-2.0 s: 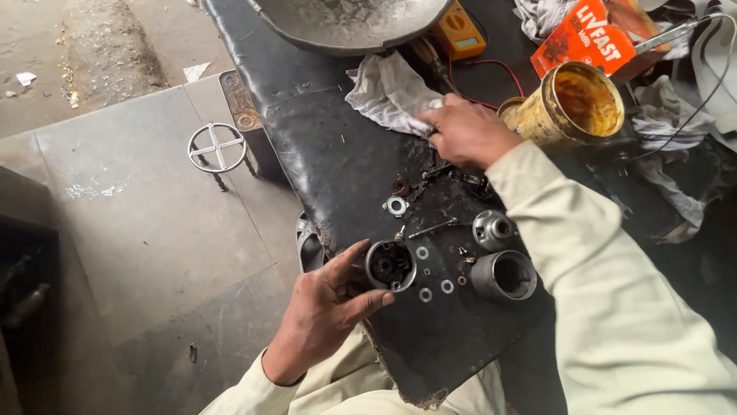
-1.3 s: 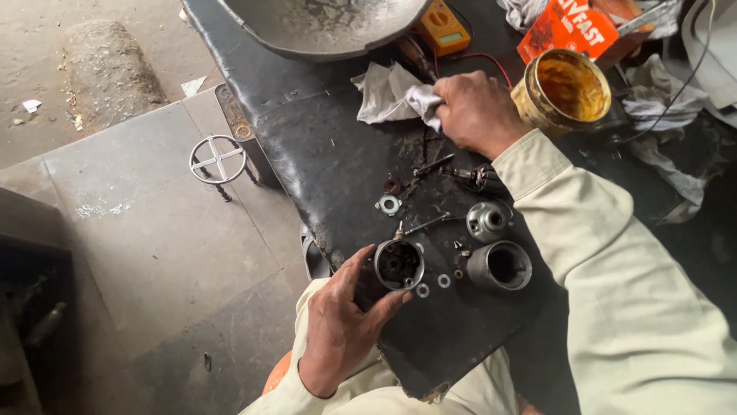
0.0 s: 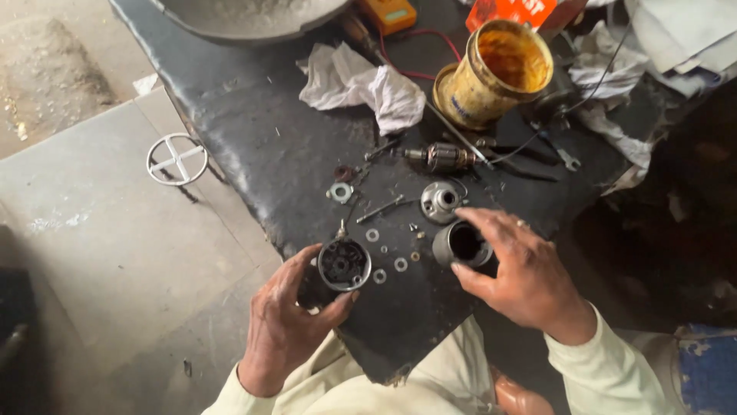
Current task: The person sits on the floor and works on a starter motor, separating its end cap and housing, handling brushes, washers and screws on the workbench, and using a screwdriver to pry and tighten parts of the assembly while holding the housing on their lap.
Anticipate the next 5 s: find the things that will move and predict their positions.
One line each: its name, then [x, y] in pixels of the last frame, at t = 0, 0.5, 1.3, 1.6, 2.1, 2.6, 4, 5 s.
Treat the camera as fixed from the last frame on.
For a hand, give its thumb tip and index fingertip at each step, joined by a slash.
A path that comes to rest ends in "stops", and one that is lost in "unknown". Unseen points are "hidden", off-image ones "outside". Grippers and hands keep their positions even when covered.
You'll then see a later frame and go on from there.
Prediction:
round metal end cap with brush holder: [343, 265] [317, 244] [322, 238] [325, 240] [329, 235] stops
cylindrical metal motor housing: [463, 244] [498, 221] stops
small metal screw: [420, 235] [420, 235] [420, 235] [407, 235] [407, 236] [407, 238] [391, 274] [367, 255]
left hand: [349, 297]/[318, 248] [325, 274]/[295, 225] [329, 278]/[294, 221] [329, 278]/[293, 221] [378, 284]/[380, 255] [394, 267]/[386, 260] [384, 284]/[388, 276] [366, 311]/[352, 279]
right hand: [457, 269]/[465, 213] [463, 255]/[469, 233] [430, 245]/[428, 238] [412, 233]/[414, 226] [411, 235]/[410, 230] [414, 242]/[414, 232] [401, 284]/[397, 269] [377, 258]/[377, 245]

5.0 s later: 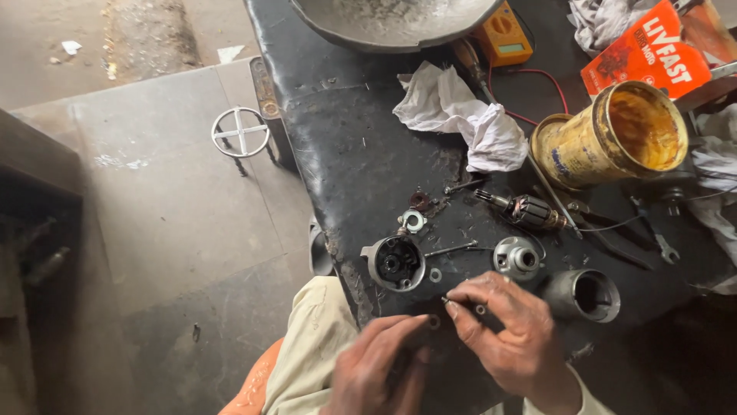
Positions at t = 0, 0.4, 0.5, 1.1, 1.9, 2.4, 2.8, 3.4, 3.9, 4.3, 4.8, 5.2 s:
round metal end cap with brush holder: [396, 263] [393, 275] [392, 276] [391, 278] stops
small metal screw: [446, 301] [405, 285] [402, 285] [437, 281] hidden hidden hidden hidden hidden hidden hidden hidden
left hand: [420, 353]/[413, 315] [393, 313]/[353, 238] [389, 310]/[354, 238] [391, 308]/[349, 236] [389, 314]/[350, 242] [387, 315]/[351, 242] [387, 316]/[363, 255] [392, 317]/[393, 285] [390, 315]/[393, 288] [391, 312]/[387, 273] [392, 314]/[387, 288] [394, 317]/[395, 287]
right hand: [451, 305]/[455, 292] [414, 293]/[412, 280] [410, 292]/[407, 277] [445, 290]/[446, 273] [398, 295]/[407, 290] [404, 296]/[400, 289] [400, 289]/[398, 277] [423, 316]/[404, 291] [418, 316]/[400, 293] [417, 315]/[398, 286] [414, 314]/[398, 285] [417, 327]/[417, 292]

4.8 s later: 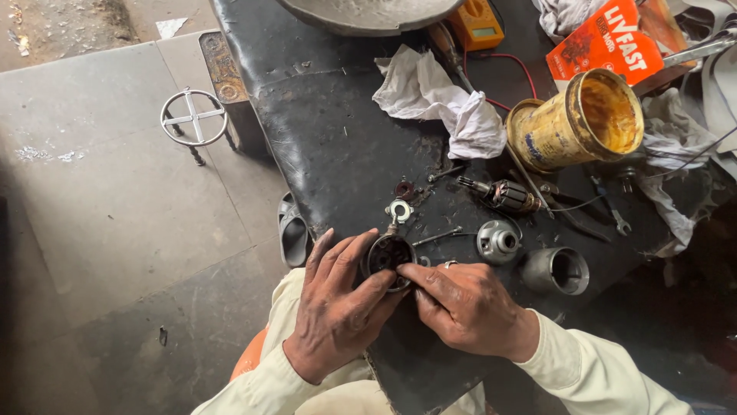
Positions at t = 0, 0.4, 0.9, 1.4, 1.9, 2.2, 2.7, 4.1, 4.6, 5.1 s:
long screwdriver with orange handle: [506, 144] [506, 144] [506, 144] [477, 74] [531, 78] [595, 103] [669, 371] [647, 375] [635, 317] [643, 348]
right hand: [420, 293]/[404, 267] [426, 306]/[425, 273] [446, 304]/[445, 278] [517, 137]/[517, 132] [552, 122]/[558, 134] [592, 154]/[577, 160] [552, 316]/[558, 302] [482, 304]/[491, 293] [459, 281]/[476, 268] [490, 292]/[499, 281]

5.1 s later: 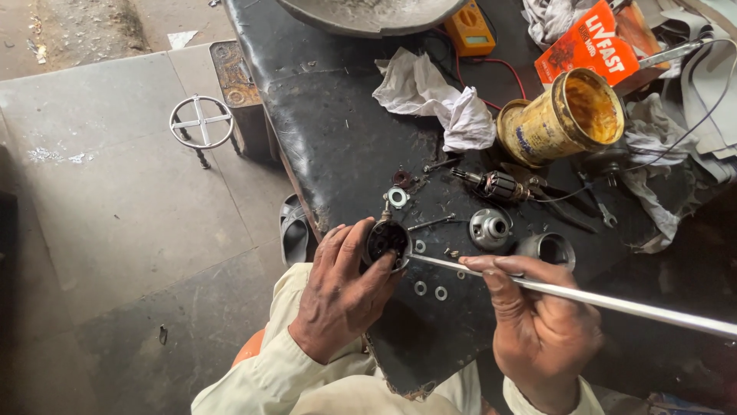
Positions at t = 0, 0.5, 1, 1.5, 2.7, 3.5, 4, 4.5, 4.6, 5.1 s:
long screwdriver with orange handle: [633, 309] [635, 310] [633, 313] [632, 319] [629, 314] [628, 286] [623, 273] [617, 262] [616, 265] [609, 303]
right hand: [493, 267]/[501, 257] [489, 268]/[495, 260] [489, 272]/[494, 263] [491, 274]/[496, 265] [484, 272]/[487, 261] [471, 259]/[479, 248] [474, 255]/[477, 243] [474, 249]/[476, 240] [470, 251]/[474, 242] [450, 269]/[455, 254]

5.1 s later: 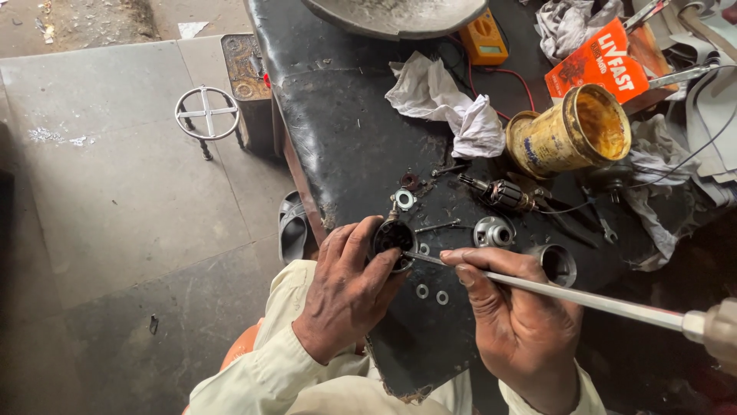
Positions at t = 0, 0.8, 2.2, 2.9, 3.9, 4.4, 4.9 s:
round metal end cap with brush holder: [393, 243] [393, 243] [398, 248] [400, 236] [404, 229] [409, 232] [398, 232]
long screwdriver with orange handle: [622, 308] [625, 305] [634, 299] [642, 333] [620, 332] [608, 336] [646, 343]
left hand: [403, 275]/[397, 248] [403, 274]/[395, 248] [412, 283]/[408, 257] [409, 256]/[402, 245] [408, 250]/[402, 239] [402, 257]/[402, 241] [408, 249]/[397, 237]
right hand: [463, 270]/[468, 255] [473, 268]/[474, 257] [504, 262]/[506, 249] [562, 291]/[564, 279] [558, 295]/[561, 285] [546, 296]/[550, 284] [557, 300]/[561, 292]

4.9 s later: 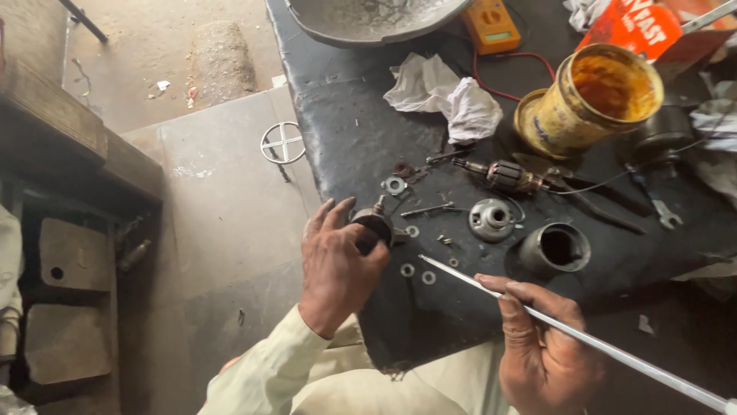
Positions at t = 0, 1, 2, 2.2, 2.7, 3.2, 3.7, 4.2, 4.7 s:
round metal end cap with brush holder: [372, 231] [377, 245] [377, 245] [377, 245] [374, 243] [374, 248] [369, 245] [374, 243] [377, 244]
long screwdriver with orange handle: [633, 362] [458, 192] [447, 198] stops
small metal screw: hidden [355, 277] [378, 297] [383, 268] hidden hidden hidden hidden hidden
left hand: [380, 246]/[372, 236] [353, 279]/[352, 257] [375, 302]/[378, 274] [363, 288]/[334, 231] [380, 277]/[363, 215] [372, 279]/[370, 219] [366, 278]/[367, 215] [367, 275]/[368, 211] [368, 278]/[370, 210]
right hand: [504, 297]/[511, 289] [460, 251]/[469, 241] [382, 299]/[378, 284] [390, 273]/[385, 260] [384, 255]/[379, 251] [380, 257]/[375, 255] [387, 257]/[373, 243] stops

